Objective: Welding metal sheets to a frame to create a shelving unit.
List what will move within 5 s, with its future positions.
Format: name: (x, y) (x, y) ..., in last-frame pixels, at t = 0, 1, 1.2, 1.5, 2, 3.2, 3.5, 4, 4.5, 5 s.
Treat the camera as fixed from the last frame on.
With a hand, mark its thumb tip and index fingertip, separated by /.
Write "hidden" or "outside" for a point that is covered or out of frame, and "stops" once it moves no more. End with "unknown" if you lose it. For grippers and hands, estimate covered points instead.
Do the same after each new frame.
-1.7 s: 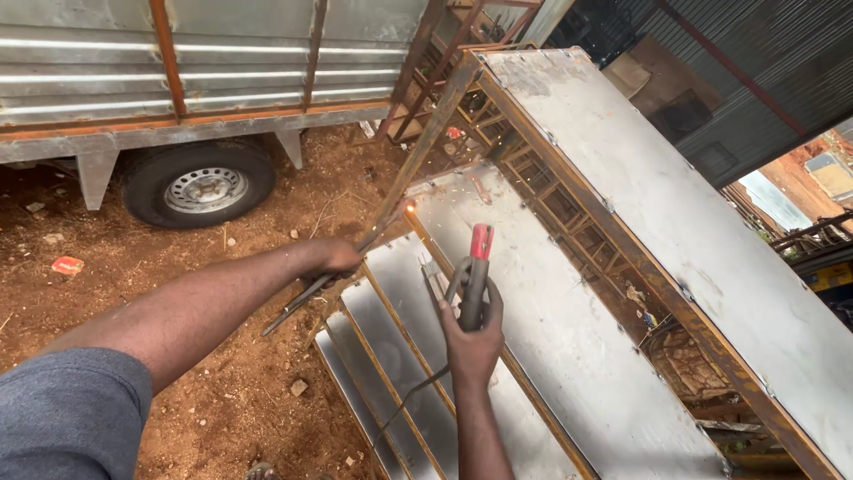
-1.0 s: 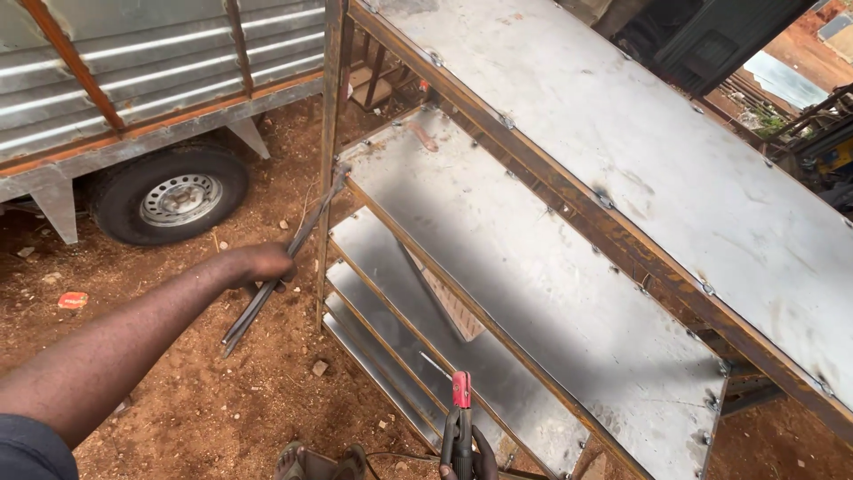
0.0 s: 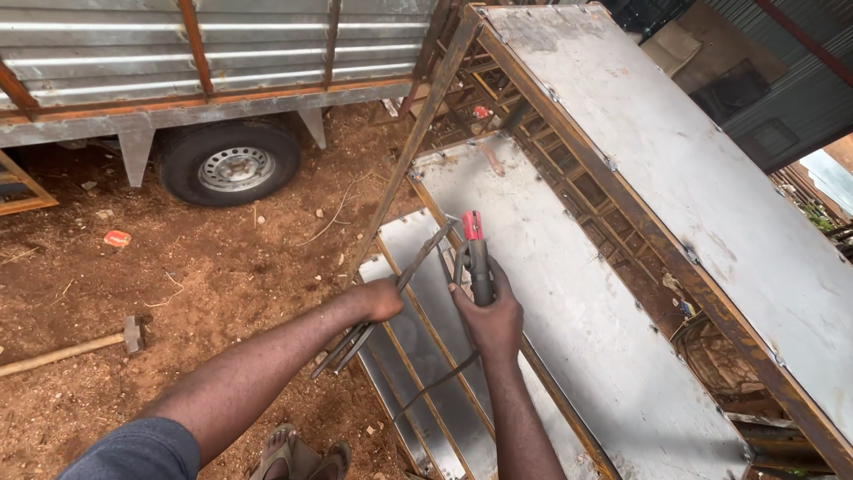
red-tipped welding electrode holder: (477, 257) (469, 242) (471, 243) (526, 298) (527, 350) (505, 314) (504, 312) (570, 427) (553, 409) (547, 381)
long metal tongs: (386, 296) (389, 291) (391, 291) (384, 294) (421, 353) (413, 365) (418, 364) (428, 366) (435, 374) (429, 379)
left hand: (394, 302)/(394, 285) (395, 300)/(392, 288) (394, 299)/(394, 284) (388, 305)/(391, 281) (414, 378)/(432, 318) (435, 371)/(434, 334) (427, 374)/(432, 333) (427, 383)/(438, 330) (441, 403)/(443, 343) (438, 391)/(440, 344)
right hand: (451, 288)/(490, 259) (445, 274)/(481, 243) (446, 272)/(477, 239) (493, 328)/(538, 304) (500, 386)/(544, 354) (476, 351)/(513, 317) (474, 344)/(512, 310) (532, 455)/(585, 442) (519, 439)/(569, 418) (514, 412)/(562, 387)

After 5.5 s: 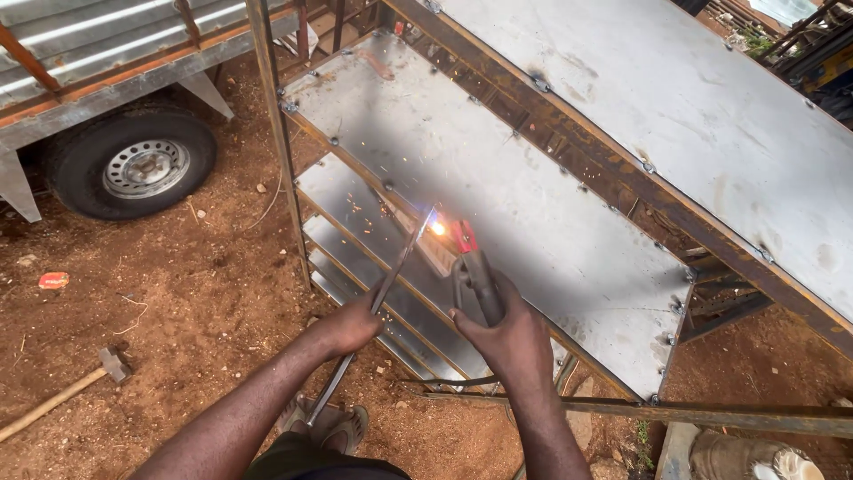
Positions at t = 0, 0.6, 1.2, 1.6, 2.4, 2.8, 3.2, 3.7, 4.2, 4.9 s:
red-tipped welding electrode holder: (477, 271) (479, 267) (514, 418) (504, 426) (538, 341) (532, 325) (538, 319) (530, 314) (563, 437) (556, 463)
long metal tongs: (373, 311) (371, 306) (371, 298) (417, 338) (422, 350) (417, 349) (417, 349) (419, 350) (423, 351) (459, 384)
left hand: (379, 324)/(379, 271) (377, 320)/(376, 279) (376, 321)/(377, 280) (419, 370)/(425, 310) (422, 375)/(431, 318) (422, 370)/(427, 320) (419, 369)/(422, 320) (423, 370)/(431, 318) (426, 380)/(441, 320) (454, 416)/(467, 364)
right hand: (453, 316)/(493, 269) (455, 315)/(491, 264) (484, 447)/(531, 420) (474, 458)/(519, 432) (505, 375)/(554, 347) (500, 364)/(547, 327) (504, 356)/(556, 322) (498, 355)/(547, 314) (522, 461)/(575, 451) outside/(565, 475)

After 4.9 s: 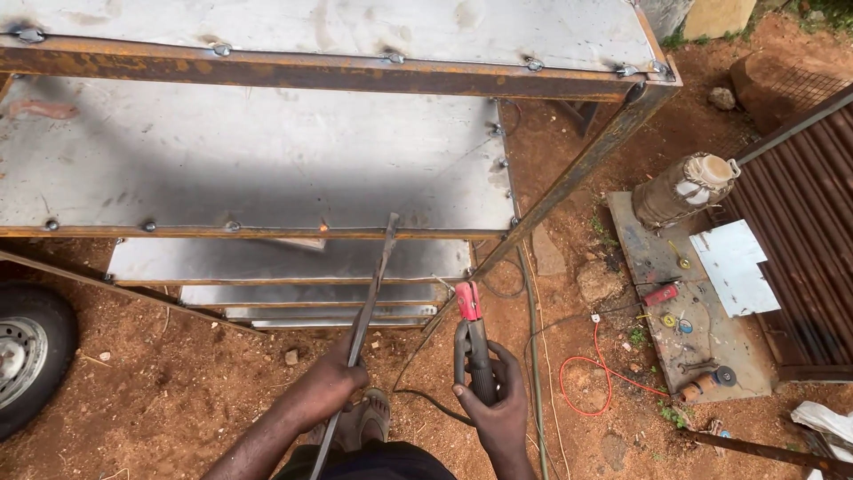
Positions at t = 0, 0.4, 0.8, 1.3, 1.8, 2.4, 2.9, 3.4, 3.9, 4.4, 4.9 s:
red-tipped welding electrode holder: (476, 340) (454, 287) (446, 271) (439, 266) (451, 265) (490, 401) (519, 408) (527, 359) (528, 325) (516, 306) (528, 293)
long metal tongs: (356, 347) (357, 347) (355, 350) (354, 349) (359, 344) (377, 358) (434, 356) (437, 349) (425, 348) stops
left hand: (365, 378)/(357, 323) (362, 376)/(349, 323) (362, 374)/(349, 332) (359, 378)/(347, 323) (362, 368)/(356, 330) (384, 399)/(374, 337) (442, 387)/(439, 320) (449, 379)/(434, 331) (442, 381)/(422, 327) (433, 387)/(419, 329) (434, 382)/(425, 332)
right hand: (455, 385)/(490, 343) (435, 337)/(475, 289) (431, 321)/(466, 271) (424, 321)/(458, 262) (428, 319)/(466, 273) (464, 436)/(507, 412) (488, 443)/(531, 417) (492, 398)/(540, 364) (496, 365)/(544, 331) (487, 347)/(535, 311) (502, 333)/(540, 292)

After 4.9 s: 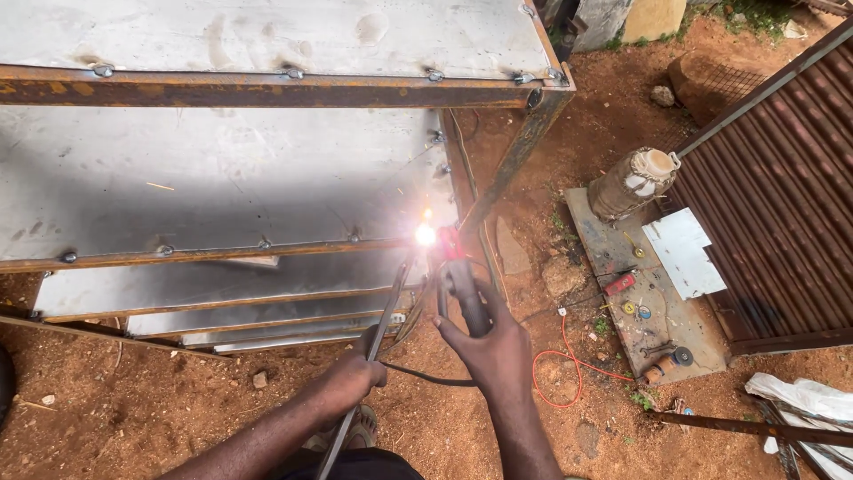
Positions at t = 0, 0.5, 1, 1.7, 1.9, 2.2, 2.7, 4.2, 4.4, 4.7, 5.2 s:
red-tipped welding electrode holder: (461, 279) (459, 274) (459, 275) (475, 393) (475, 410) (478, 415) (483, 417) hidden hidden hidden (711, 381)
long metal tongs: (373, 351) (373, 353) (371, 350) (362, 357) (359, 366) (396, 307) (393, 321) hidden outside outside (406, 451)
left hand: (383, 379)/(375, 332) (381, 378)/(373, 375) (382, 375)/(367, 327) (367, 393)/(356, 335) (350, 405)/(347, 362) (403, 341)/(406, 332) (405, 329)/(405, 317) unknown
right hand: (438, 320)/(473, 277) (440, 322)/(476, 272) (436, 321)/(470, 274) (460, 433)/(493, 399) (458, 451)/(492, 410) (459, 455)/(497, 415) (470, 456)/(506, 423) unknown

